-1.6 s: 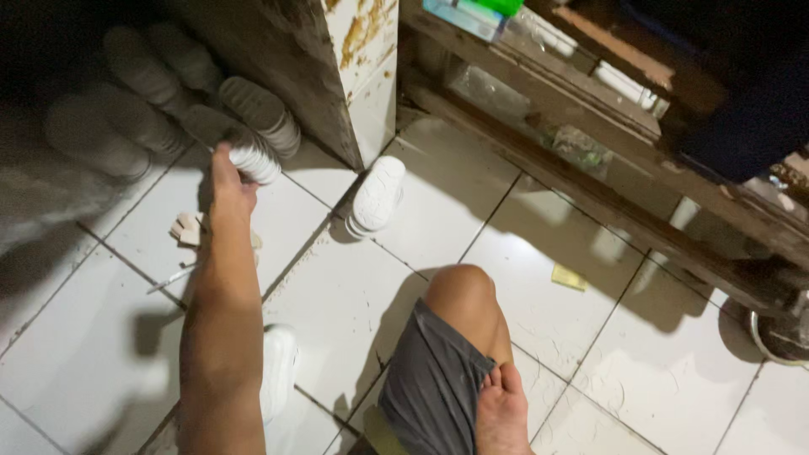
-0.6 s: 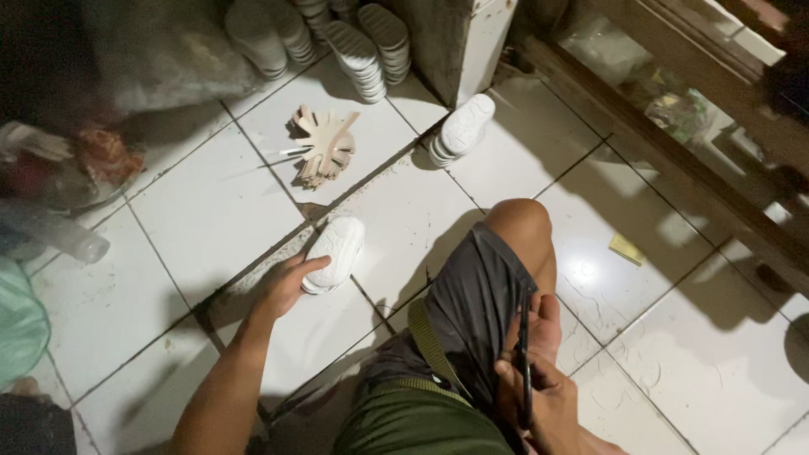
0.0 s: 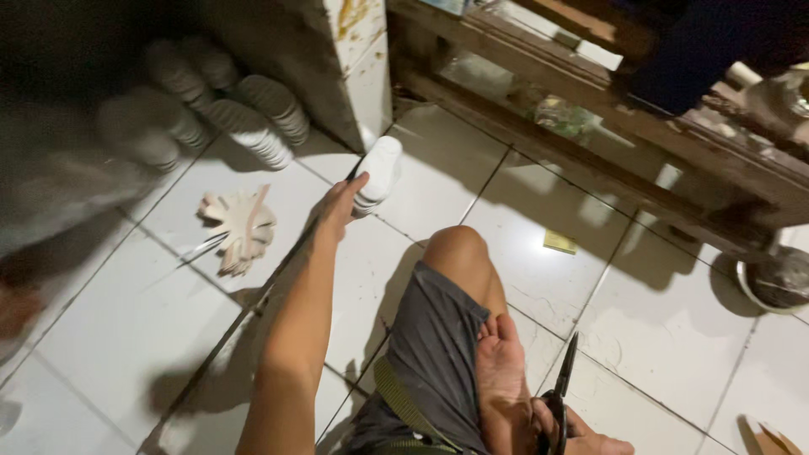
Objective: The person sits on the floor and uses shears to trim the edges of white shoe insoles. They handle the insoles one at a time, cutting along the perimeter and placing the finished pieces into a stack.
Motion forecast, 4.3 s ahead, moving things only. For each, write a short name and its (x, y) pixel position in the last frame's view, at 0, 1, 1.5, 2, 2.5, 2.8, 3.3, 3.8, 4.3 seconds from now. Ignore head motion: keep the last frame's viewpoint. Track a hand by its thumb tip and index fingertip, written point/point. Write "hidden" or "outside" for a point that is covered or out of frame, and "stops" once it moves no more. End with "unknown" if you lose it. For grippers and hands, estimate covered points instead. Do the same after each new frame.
black shears: (559, 398) (582, 401) (582, 407) (566, 422) outside outside outside outside outside
white ridged insole: hidden hidden (357, 208) (360, 207) (651, 363) (710, 431) (661, 452) outside outside
stack of white insoles: (377, 174) (357, 213) stops
left hand: (379, 151)/(380, 162) (375, 238)/(348, 193) (374, 282)/(360, 228) (402, 245)/(391, 203) (643, 317)/(655, 281) (705, 405)/(719, 346) (661, 425)/(669, 374) (616, 406)/(624, 390) (626, 414)/(623, 440)
right hand: (546, 382)/(553, 391) (557, 370)/(543, 387) (554, 379)/(542, 392) (542, 421)/(535, 409) outside outside outside outside outside

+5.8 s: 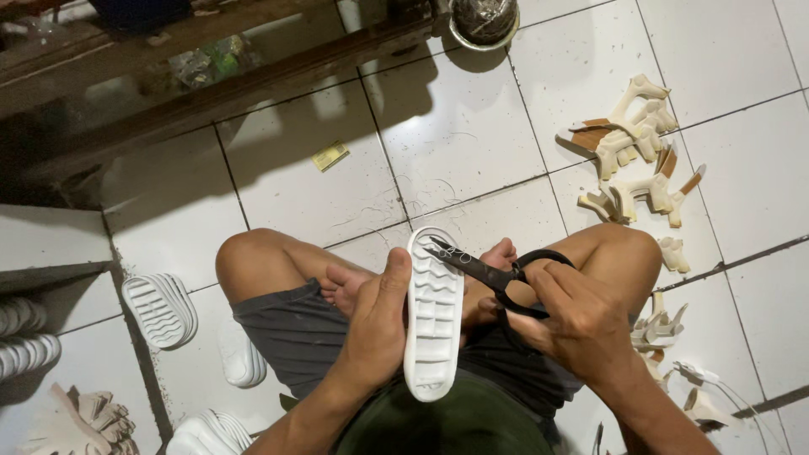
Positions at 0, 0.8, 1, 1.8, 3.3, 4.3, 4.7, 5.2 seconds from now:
black shears: (498, 279) (475, 286) (486, 288) (474, 293) (463, 295) (481, 285) (479, 291) (489, 248)
white ridged insole: (434, 313) (355, 262) (331, 263) (395, 279) (409, 288) (412, 355) (379, 363) (406, 308)
left hand: (396, 254)/(456, 284) (400, 297)/(386, 221) (383, 306)/(353, 215) (423, 343)/(410, 259) (382, 286)/(362, 224) (364, 274)/(417, 293) (380, 260)/(417, 300) (453, 332)/(428, 239)
right hand: (510, 313)/(531, 277) (463, 315)/(460, 303) (478, 332)/(505, 281) (482, 324)/(503, 306) (476, 316)/(484, 296) (507, 309)/(518, 289) (493, 315)/(514, 301) (470, 275)/(465, 279)

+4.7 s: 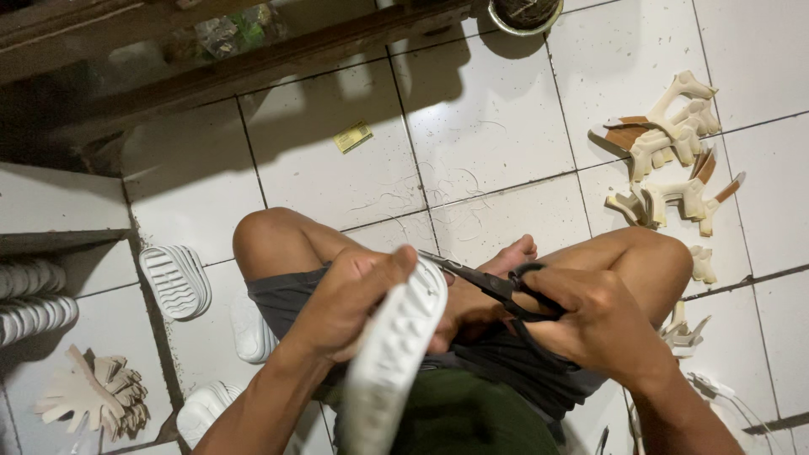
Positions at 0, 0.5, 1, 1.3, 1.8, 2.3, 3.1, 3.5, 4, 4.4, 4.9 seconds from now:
black shears: (499, 288) (516, 245) (507, 304) (516, 311) (489, 303) (494, 270) (487, 247) (474, 236) (490, 268) (499, 290) (488, 274)
white ridged insole: (394, 354) (423, 300) (338, 323) (357, 321) (413, 299) (431, 254) (495, 135) stops
white ridged insole: (168, 282) (168, 282) (168, 282) (168, 282) (168, 282) (168, 282) (147, 264) (403, 250) (415, 240) (428, 255) (452, 288)
left hand: (405, 251)/(438, 294) (474, 329)/(455, 232) (428, 331)/(388, 246) (440, 342)/(403, 253) (444, 382)/(443, 289) (454, 270)/(460, 248) (181, 242)/(157, 244) (394, 246)/(375, 184) (351, 222)/(373, 164) (356, 234)/(368, 169) (410, 269)/(399, 209)
right hand: (513, 314)/(535, 301) (494, 272)/(488, 275) (491, 355)/(524, 308) (503, 350)/(538, 328) (504, 335)/(508, 296) (469, 291)/(465, 293) (463, 246)/(463, 257) (456, 262)/(443, 256) (483, 294)/(468, 292) (483, 325)/(510, 297) (499, 305)/(511, 283)

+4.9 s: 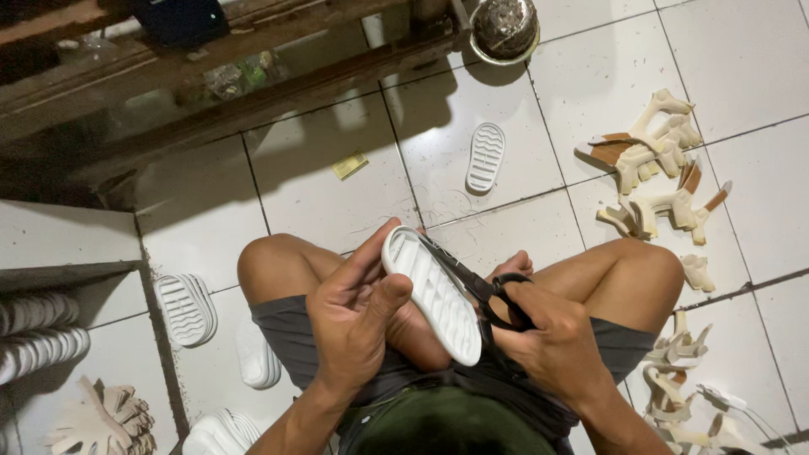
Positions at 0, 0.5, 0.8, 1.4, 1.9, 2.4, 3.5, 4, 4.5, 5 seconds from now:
black shears: (480, 288) (488, 295) (497, 300) (495, 306) (501, 261) (501, 325) (507, 331) stops
white ridged insole: (432, 296) (425, 339) (418, 351) (388, 362) (404, 321) (328, 324) (349, 356) (335, 305) (348, 288) (358, 287)
left hand: (401, 283)/(391, 229) (379, 289)/(412, 254) (380, 286)/(432, 286) (391, 275)/(432, 326) (458, 347)/(448, 281) (415, 342)/(399, 274) (441, 335)/(409, 275) (422, 357)/(399, 288) (414, 355)/(376, 266) (417, 363)/(395, 276)
right hand: (493, 318)/(503, 296) (495, 319)/(523, 312) (507, 323)/(534, 311) (497, 337)/(536, 320) (481, 293)/(467, 294) (494, 376)/(522, 318) (514, 368)/(537, 333) (514, 362)/(535, 332) (494, 371)/(525, 328) (494, 372)/(529, 337)

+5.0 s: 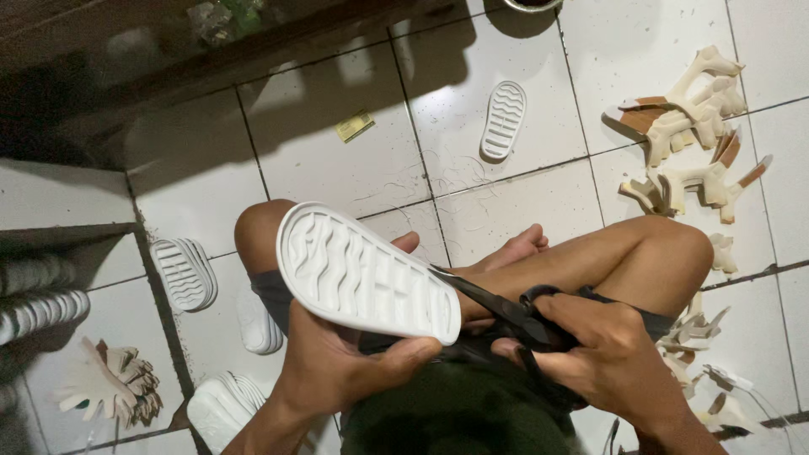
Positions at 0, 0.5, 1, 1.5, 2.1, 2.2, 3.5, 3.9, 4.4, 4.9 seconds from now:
black shears: (516, 315) (492, 303) (518, 253) (503, 297) (496, 289) (500, 295) (523, 287) (516, 283) (505, 269) (505, 299)
white ridged insole: (364, 274) (407, 311) (448, 289) (432, 298) (436, 336) (428, 350) (383, 341) (417, 329) (395, 335) (328, 298)
left hand: (426, 350)/(403, 254) (426, 395)/(442, 330) (400, 332)/(422, 216) (390, 304)/(392, 216) (392, 316)/(413, 247) (377, 315)/(418, 256) (367, 247)/(435, 287) (377, 247)/(450, 294) (423, 275)/(463, 279) (383, 323)/(357, 222)
right hand: (504, 355)/(543, 320) (503, 334)/(522, 293) (503, 310)/(475, 305) (517, 335)/(533, 289) (508, 319)/(524, 292) (498, 327)/(528, 296) (509, 325)/(530, 285) (533, 319)/(553, 272) (478, 311)/(473, 300) (491, 344)/(510, 287)

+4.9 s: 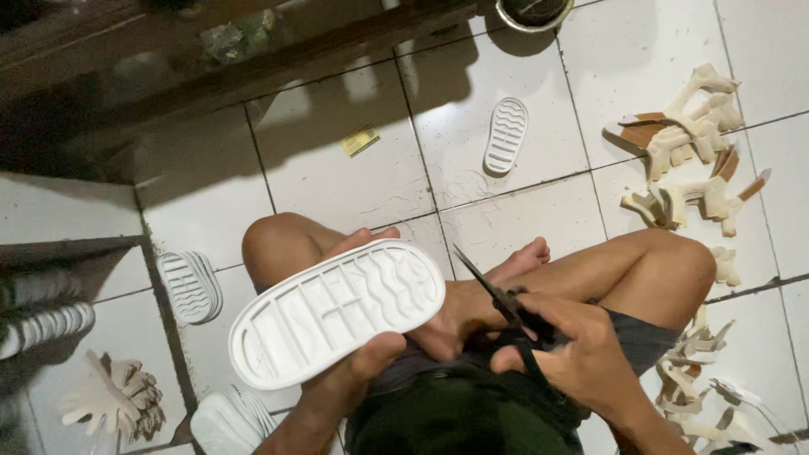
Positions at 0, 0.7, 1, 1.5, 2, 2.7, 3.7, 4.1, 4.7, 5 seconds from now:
black shears: (511, 312) (525, 317) (523, 318) (499, 315) (537, 203) (470, 260) (487, 296) (481, 283) (490, 279) (496, 278)
white ridged insole: (336, 312) (365, 329) (378, 310) (371, 288) (503, 151) (507, 137) stops
white ridged insole: (262, 335) (262, 335) (262, 335) (262, 335) (262, 335) (228, 361) (374, 295) (400, 309) (400, 336) (396, 337)
left hand: (393, 337)/(364, 236) (439, 368)/(401, 258) (423, 367)/(420, 292) (364, 259)/(404, 248) (343, 258)/(337, 229) (271, 301)/(233, 285) (349, 290)/(357, 212) (366, 296)/(387, 232) (374, 294)/(416, 258) (368, 283)/(425, 281)
right hand: (498, 358)/(515, 300) (516, 350)/(554, 326) (522, 347)/(549, 312) (473, 332)/(476, 312) (518, 193)/(508, 201) (458, 276)/(458, 272) (491, 329)/(507, 300) (495, 316)/(505, 283) (507, 304)/(519, 293) (516, 307)/(527, 278)

